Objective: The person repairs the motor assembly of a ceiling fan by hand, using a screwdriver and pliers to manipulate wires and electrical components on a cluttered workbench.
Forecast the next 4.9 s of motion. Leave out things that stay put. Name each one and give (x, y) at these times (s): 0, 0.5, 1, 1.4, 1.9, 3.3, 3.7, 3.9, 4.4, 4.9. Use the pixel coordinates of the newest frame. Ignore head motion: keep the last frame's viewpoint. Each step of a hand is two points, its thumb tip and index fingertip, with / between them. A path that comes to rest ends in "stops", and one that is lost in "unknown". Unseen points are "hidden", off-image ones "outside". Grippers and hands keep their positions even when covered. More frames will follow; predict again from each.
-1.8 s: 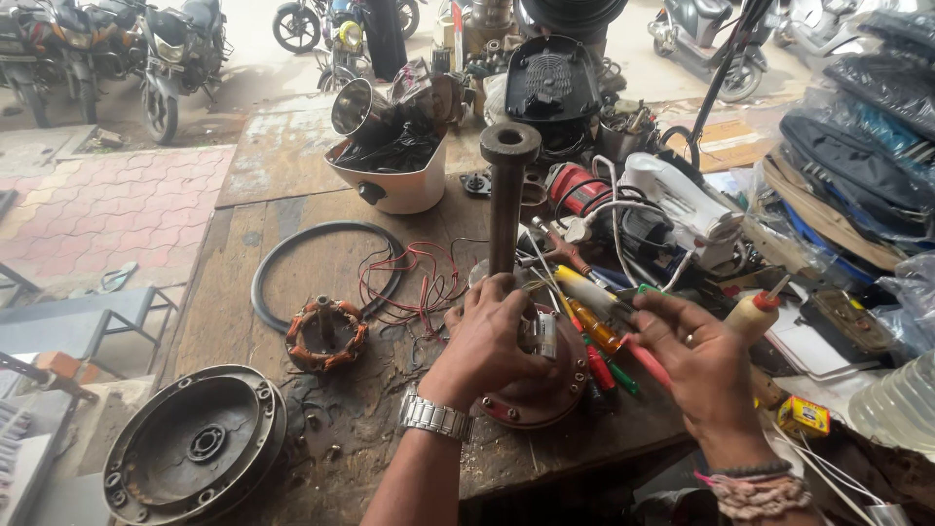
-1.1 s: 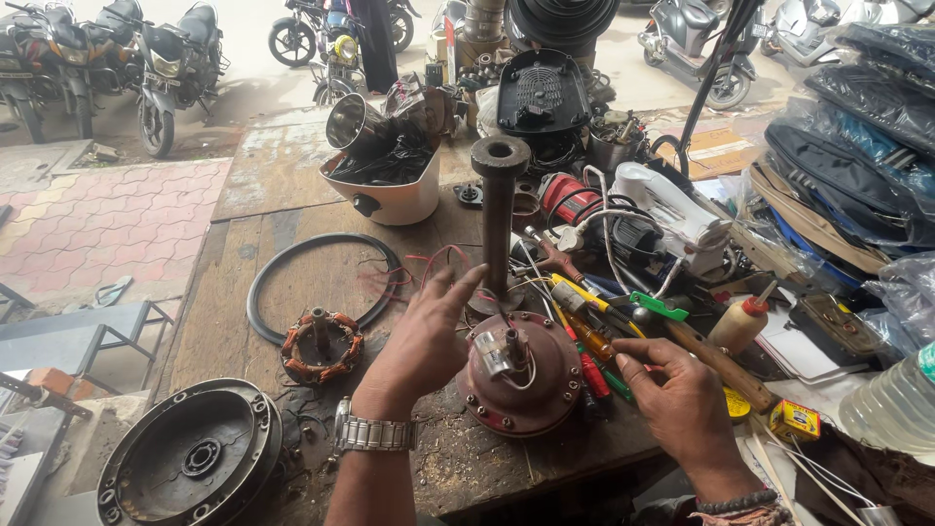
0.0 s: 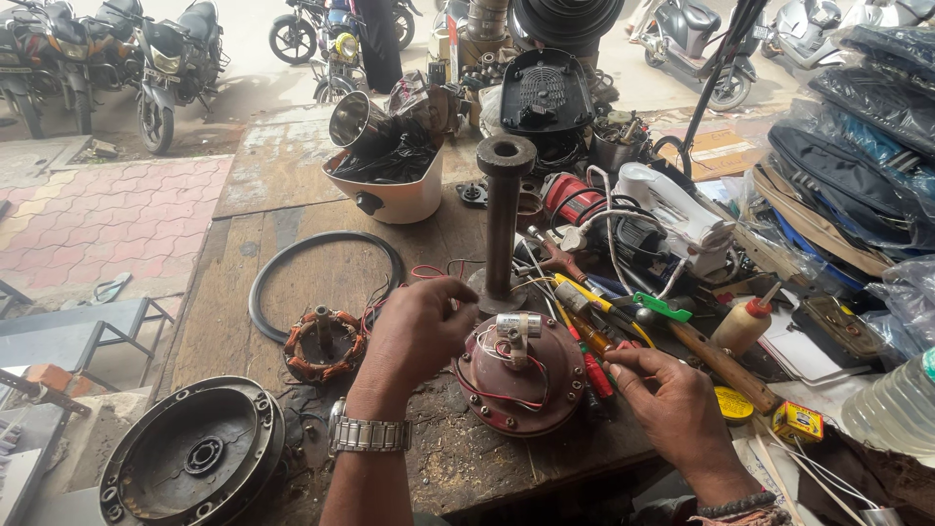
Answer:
red and black wire: (431, 281) (437, 301) (454, 307) (489, 329) (361, 374) (592, 347) (508, 378) (435, 417) (422, 404) (608, 491)
left hand: (469, 308)/(469, 298) (414, 303)/(407, 301) (438, 271)/(422, 232) (527, 291)/(510, 235) (335, 249)/(319, 209) (554, 455)/(537, 439) (513, 302)/(513, 342) (450, 282)/(460, 289) (397, 274)/(419, 271) (591, 388)/(607, 415)
right hand: (613, 369)/(612, 354) (611, 373)/(612, 356) (611, 369)/(611, 351) (498, 415)/(499, 383) (491, 507)/(475, 490) (624, 407)/(600, 389) (542, 460)/(511, 451) (527, 497)/(498, 488) outside (608, 372)/(555, 387)

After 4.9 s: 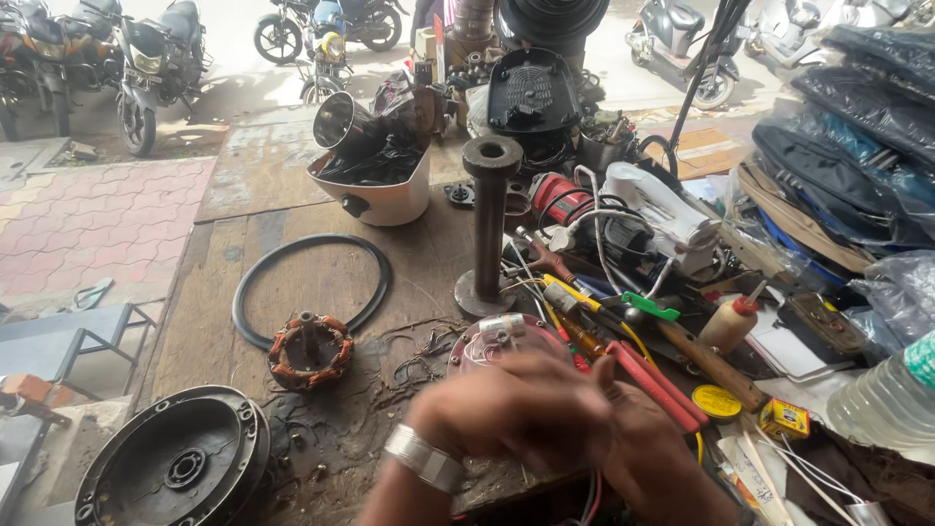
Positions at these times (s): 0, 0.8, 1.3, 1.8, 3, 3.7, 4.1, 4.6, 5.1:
red and black wire: (592, 489) (581, 491) (599, 466) (575, 464) (568, 463) (573, 468) (571, 465) (573, 467) (576, 476)
left hand: (575, 386)/(591, 413) (609, 417)/(606, 439) (576, 351)/(583, 343) (544, 338)/(549, 340) (556, 360)/(565, 350) (563, 381)/(556, 391) (544, 348)/(551, 348) (573, 370)/(576, 372) (559, 352)/(558, 350)
right hand: (593, 369)/(541, 386) (636, 366)/(612, 353) (603, 379)/(583, 368) (617, 368)/(581, 367) (605, 378)/(584, 391) (590, 422)/(566, 418) (605, 401)/(586, 405) (601, 395)/(586, 402) (615, 375)/(596, 377)

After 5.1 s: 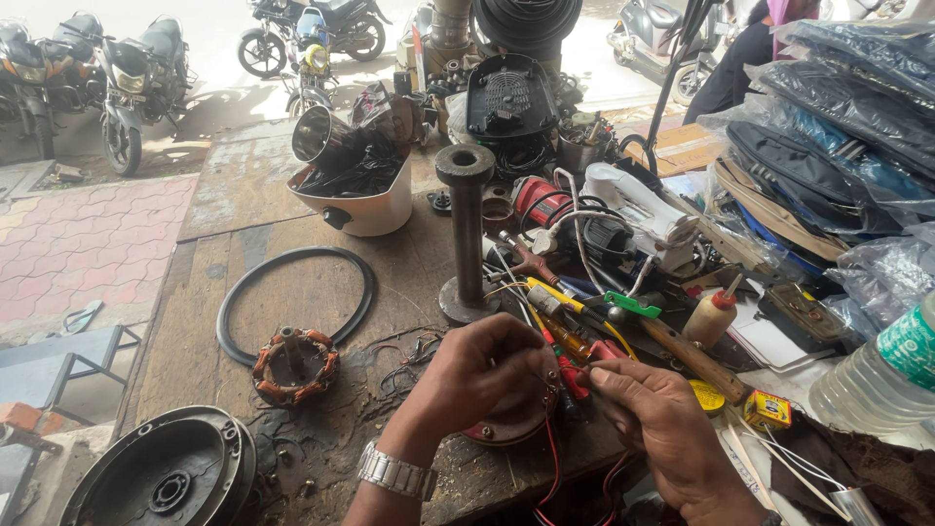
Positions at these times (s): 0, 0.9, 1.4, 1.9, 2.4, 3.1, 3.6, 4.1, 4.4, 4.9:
maroon ceiling fan motor: (504, 394) (504, 394) (503, 382) (501, 383) (503, 385) (467, 409) (468, 377) stops
red and black wire: (561, 479) (570, 476) (583, 502) (583, 501) (567, 461) (524, 466) (530, 443) (570, 455) stops
left hand: (539, 356)/(540, 353) (534, 344)/(541, 348) (505, 384)/(488, 298) (514, 360)/(479, 311) (508, 376)/(493, 306) (493, 371)/(464, 295) (474, 348)/(442, 284) (471, 356)/(435, 289) stops
right hand: (599, 375)/(580, 378) (580, 377)/(578, 355) (615, 355)/(601, 347) (600, 359)/(588, 354) (582, 354)/(569, 356) (546, 413)/(542, 416) (546, 414)/(534, 420) (587, 384)/(576, 402) stops

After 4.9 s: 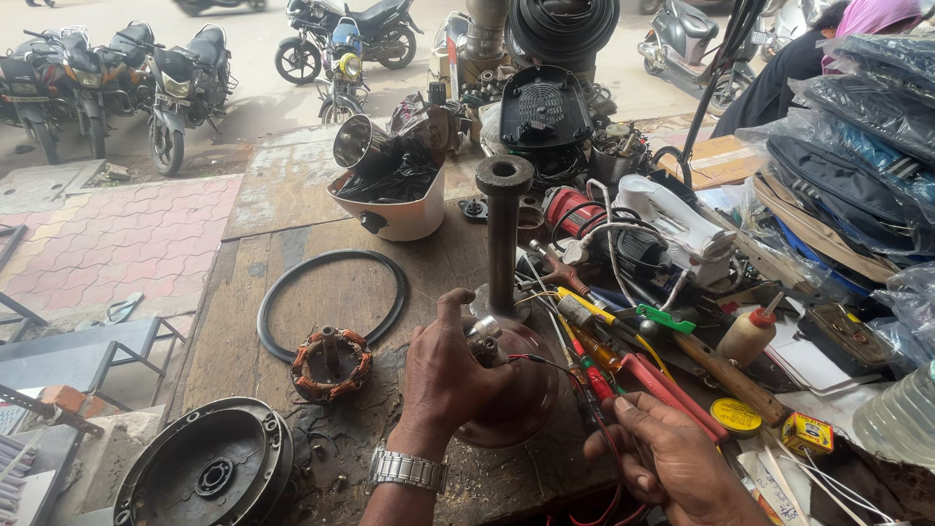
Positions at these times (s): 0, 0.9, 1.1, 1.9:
maroon ceiling fan motor: (504, 381) (509, 385) (510, 385) (529, 409)
left hand: (508, 367)/(472, 295) (520, 372)/(479, 295) (519, 374)/(482, 296) (546, 390)/(509, 310)
right hand: (623, 396)/(612, 416) (627, 389)/(611, 396) (627, 376)/(610, 372) (574, 332)/(554, 331)

